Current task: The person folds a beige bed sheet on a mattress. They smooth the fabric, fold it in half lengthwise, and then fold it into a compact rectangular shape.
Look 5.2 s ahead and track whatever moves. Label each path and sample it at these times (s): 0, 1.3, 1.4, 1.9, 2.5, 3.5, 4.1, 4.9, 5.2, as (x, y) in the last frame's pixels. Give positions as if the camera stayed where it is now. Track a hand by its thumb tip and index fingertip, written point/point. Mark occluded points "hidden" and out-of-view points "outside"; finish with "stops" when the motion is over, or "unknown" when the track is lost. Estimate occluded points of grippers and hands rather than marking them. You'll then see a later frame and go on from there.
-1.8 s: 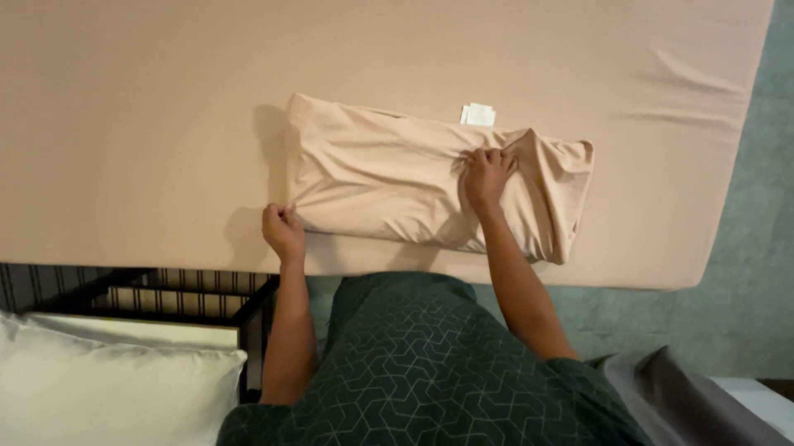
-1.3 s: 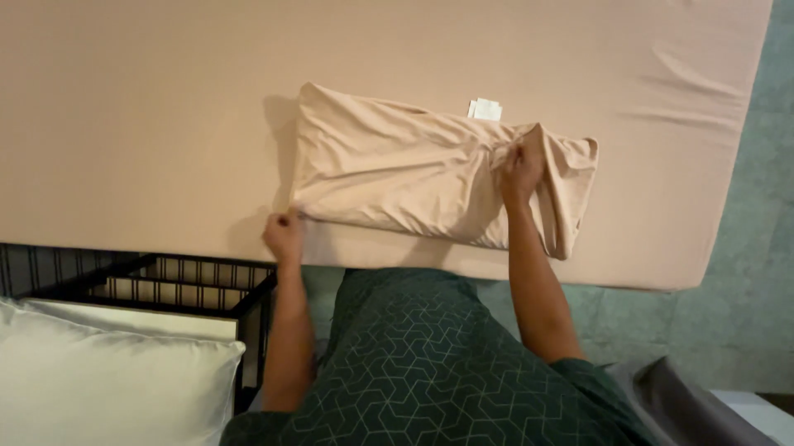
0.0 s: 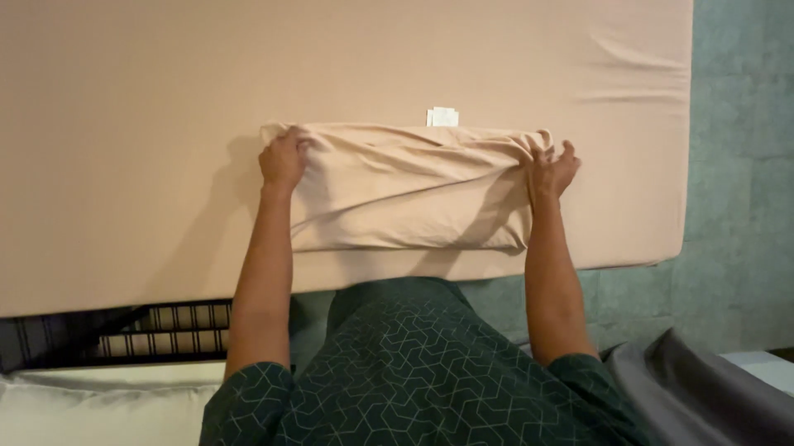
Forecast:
left hand: (304, 145)/(299, 129) (297, 204)/(273, 194) (288, 213)/(266, 207) (280, 237)/(285, 251) (277, 242)/(278, 251) (273, 246)/(280, 255) (278, 243)/(280, 250) stops
right hand: (534, 150)/(558, 147) (530, 181)/(546, 167) (551, 193)/(556, 187) (535, 246)/(533, 249) (538, 256)/(540, 261) (526, 258)/(532, 253) (529, 268)/(529, 262) (544, 260)/(543, 262) (543, 253)/(541, 255)

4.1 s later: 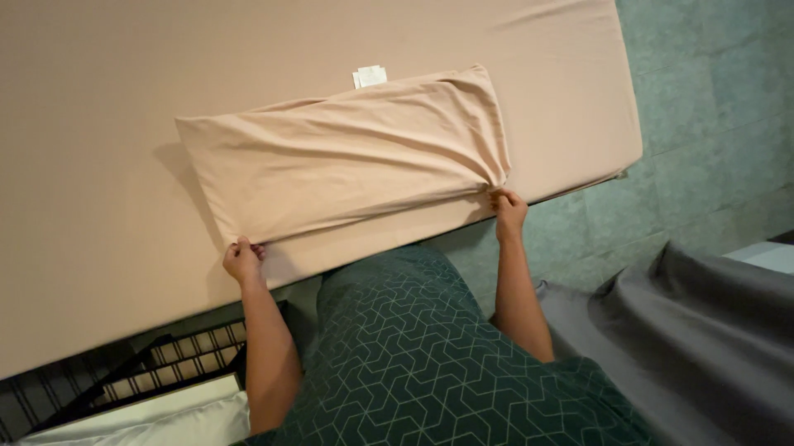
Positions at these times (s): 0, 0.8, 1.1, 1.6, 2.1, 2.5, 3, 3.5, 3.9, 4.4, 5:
beige bed sheet: (354, 152) (354, 150) (355, 152) (357, 150) (353, 142) (356, 146) (351, 140) (356, 148) (353, 147) (356, 142) (391, 125)
left hand: (238, 236)/(243, 243) (241, 236)/(246, 242) (237, 231)/(244, 239) (217, 243)/(214, 248) (235, 122)/(230, 107) (242, 116)/(235, 112) (265, 139)/(235, 115) (242, 191)/(210, 190) (240, 203)/(231, 205) (262, 196)/(255, 191) (375, 177)/(362, 152)
right hand: (498, 196)/(496, 189) (514, 187)/(514, 189) (509, 177)/(508, 180) (485, 156)/(492, 143) (359, 93)/(360, 72) (351, 81)/(357, 82) (311, 136)/(306, 103) (405, 96)/(411, 74) (341, 161)/(340, 132) (339, 134)/(331, 100) (369, 113)/(364, 89)

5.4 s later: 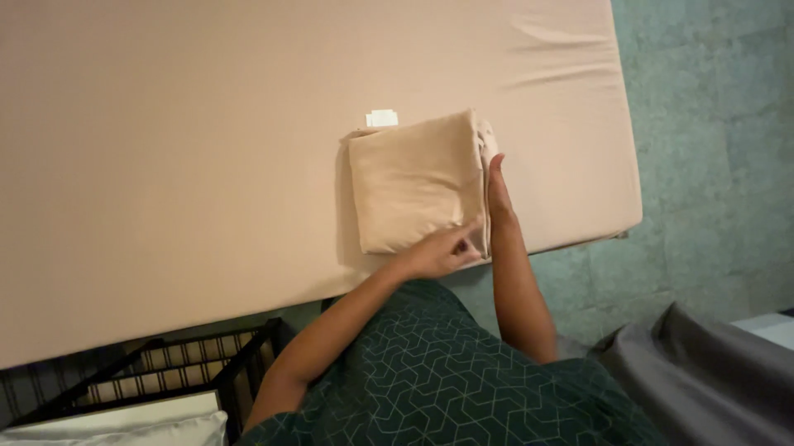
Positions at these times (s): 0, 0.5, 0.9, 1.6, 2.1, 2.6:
left hand: (475, 254)/(475, 229) (396, 223)/(377, 192) (379, 209)/(378, 192) (413, 190)/(405, 158) (408, 192)/(402, 161) (388, 196)/(359, 187)
right hand: (506, 153)/(477, 148) (461, 178)/(483, 145) (472, 182)/(493, 159) (440, 159)/(448, 134) (440, 161)/(453, 137) (458, 180)/(484, 178)

